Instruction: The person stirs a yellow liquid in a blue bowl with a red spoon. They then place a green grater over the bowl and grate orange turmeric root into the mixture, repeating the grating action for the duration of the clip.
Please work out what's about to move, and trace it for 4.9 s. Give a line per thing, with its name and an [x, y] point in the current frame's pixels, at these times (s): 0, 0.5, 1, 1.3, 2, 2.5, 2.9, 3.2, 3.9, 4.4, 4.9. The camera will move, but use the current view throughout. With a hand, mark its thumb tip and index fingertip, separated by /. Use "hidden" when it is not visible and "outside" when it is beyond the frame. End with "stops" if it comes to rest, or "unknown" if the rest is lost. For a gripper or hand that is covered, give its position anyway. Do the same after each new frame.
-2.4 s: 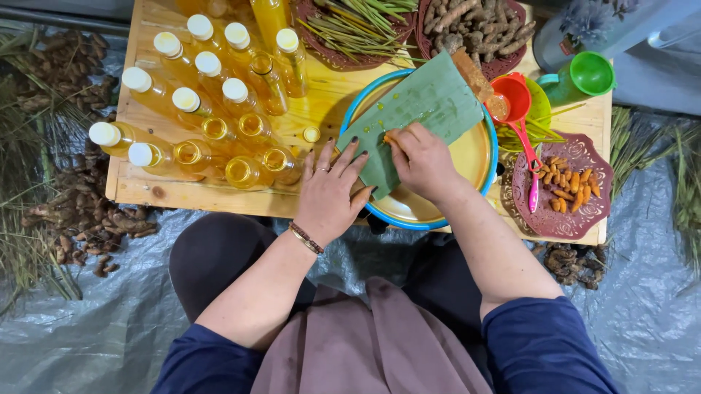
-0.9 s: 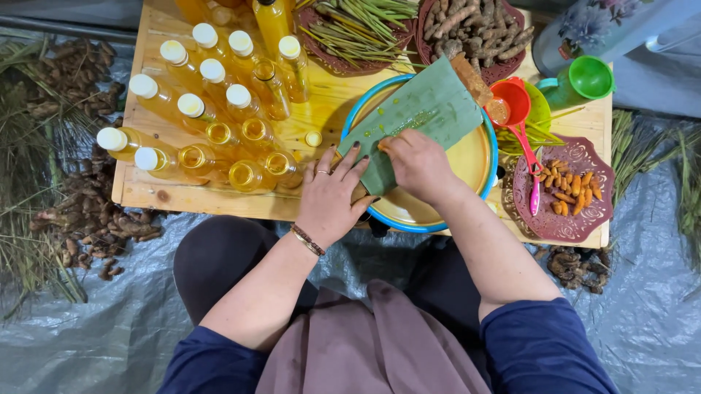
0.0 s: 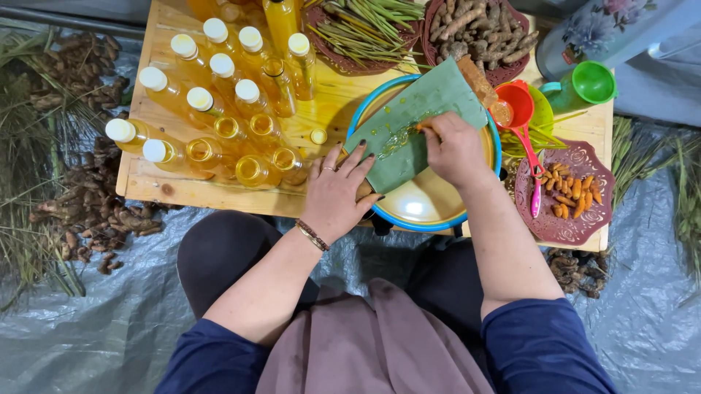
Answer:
orange turmeric root piece: [421, 127] [413, 135] [385, 157] [403, 144] [416, 142] [386, 165] [436, 129] [402, 156] [422, 139] [384, 146] [374, 142]
right hand: [423, 129]/[421, 127] [414, 138]/[413, 136] [390, 163]/[390, 164] [408, 145]/[407, 143] [416, 144]/[417, 141] [386, 170]/[389, 169] [436, 134]/[434, 132] [402, 160]/[406, 159] [425, 145]/[422, 141] [382, 147]/[384, 144] [373, 141]/[376, 138]

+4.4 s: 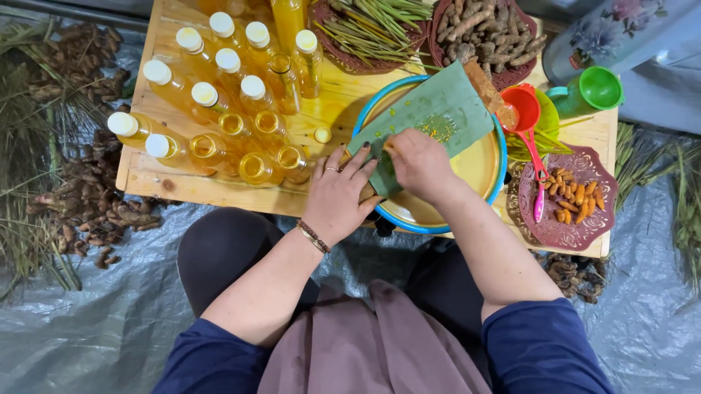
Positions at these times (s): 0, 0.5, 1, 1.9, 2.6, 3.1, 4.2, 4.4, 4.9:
orange turmeric root piece: [389, 148] [379, 143] [430, 109] [389, 128] [413, 114] [393, 142] [390, 159] [420, 136] [390, 137]
right hand: [387, 148]/[389, 146] [378, 142]/[381, 139] [428, 110]/[429, 108] [389, 127]/[393, 126] [409, 112]/[414, 112] [392, 141]/[398, 143] [387, 159]/[401, 159] [420, 135]/[432, 139] [386, 136]/[400, 138]

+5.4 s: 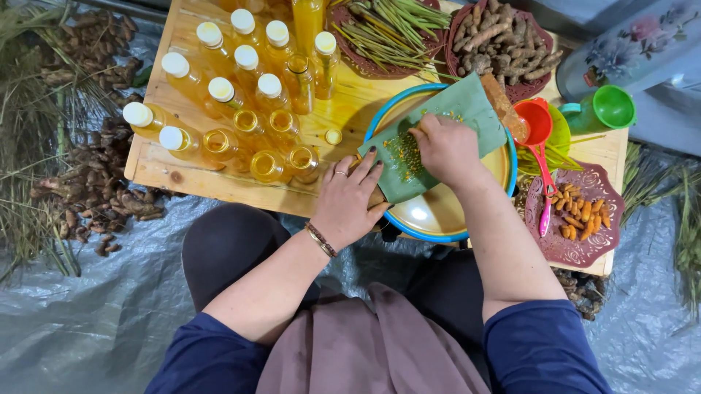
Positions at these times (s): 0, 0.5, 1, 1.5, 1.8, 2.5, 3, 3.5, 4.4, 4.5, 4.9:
orange turmeric root piece: [414, 130] [413, 134] [436, 130] [454, 130] [406, 164] [431, 159] [402, 174] [402, 173] [440, 139] [446, 136] [404, 155]
right hand: [411, 131]/[427, 134] [410, 134]/[426, 139] [434, 131]/[445, 136] [449, 130]/[466, 134] [404, 165]/[417, 168] [428, 157]/[434, 160] [402, 170]/[414, 172] [400, 168]/[417, 172] [438, 139]/[453, 146] [442, 136]/[457, 142] [405, 153]/[418, 158]

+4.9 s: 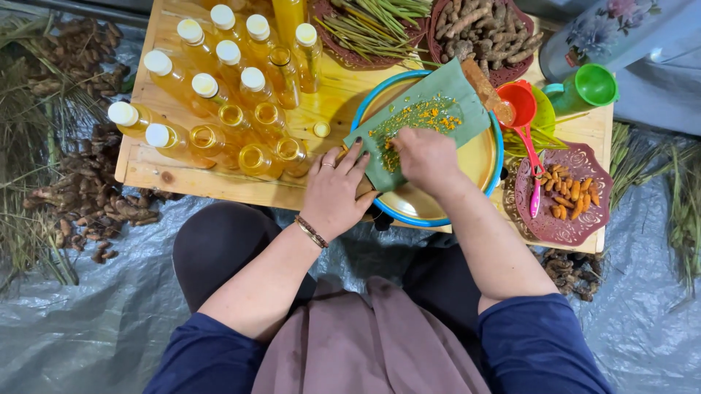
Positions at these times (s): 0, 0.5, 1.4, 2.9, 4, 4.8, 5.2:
orange turmeric root piece: [392, 143] [382, 156] [437, 106] [408, 124] [439, 115] [443, 113] [404, 134]
right hand: [394, 141]/[406, 146] [383, 157]/[393, 163] [435, 103]/[450, 108] [406, 125]/[421, 127] [437, 115]/[452, 122] [440, 113]/[457, 120] [401, 134]/[416, 143]

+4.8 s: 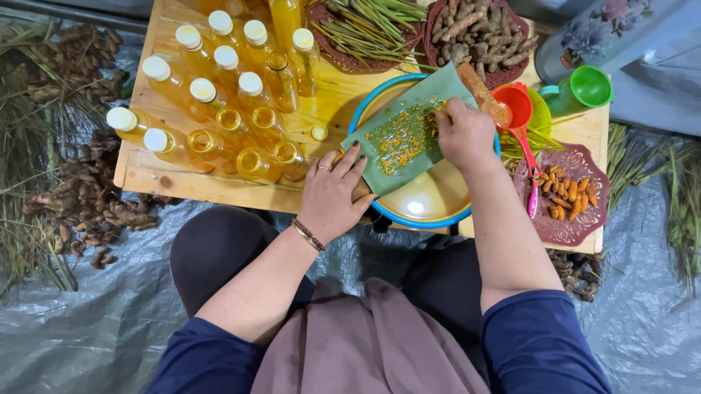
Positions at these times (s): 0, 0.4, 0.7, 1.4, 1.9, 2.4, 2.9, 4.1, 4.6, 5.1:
orange turmeric root piece: [438, 114] [400, 136] [426, 119] [421, 129] [432, 122] [422, 133] [395, 145] [383, 140] [384, 134] [407, 116]
left hand: [372, 198]/[364, 160] [372, 197]/[363, 159] [372, 197]/[363, 159] [371, 196]/[362, 159] [371, 197]/[362, 159] [371, 197]/[362, 159] [390, 181]/[374, 138] stops
right hand: [436, 114]/[452, 120] [397, 136]/[412, 145] [426, 120]/[443, 126] [418, 128]/[435, 132] [428, 122]/[444, 127] [427, 139]/[425, 129] [395, 149]/[403, 149] [379, 142]/[382, 139] [382, 134]/[387, 131] [415, 114]/[417, 113]

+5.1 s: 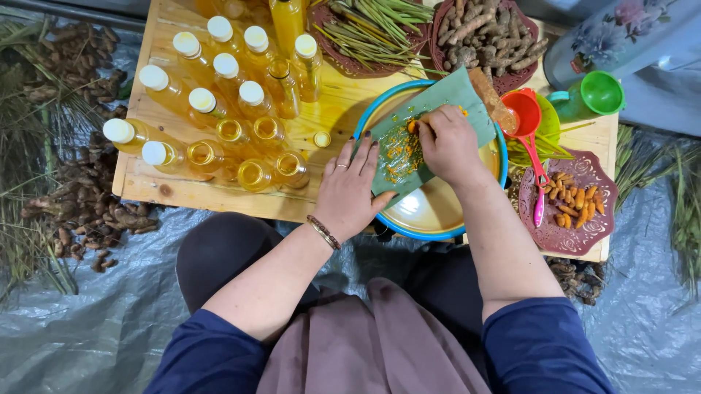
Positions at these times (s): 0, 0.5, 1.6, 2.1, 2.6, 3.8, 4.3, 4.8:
orange turmeric root piece: [413, 126] [406, 142] [416, 116] [412, 124] [417, 118] [444, 107] [398, 146] [442, 123]
right hand: [421, 124]/[423, 123] [406, 144]/[406, 140] [418, 117]/[423, 113] [413, 124]/[418, 122] [416, 119]/[421, 118] [443, 108]/[447, 109] [399, 146]/[403, 148] [443, 125]/[447, 124]

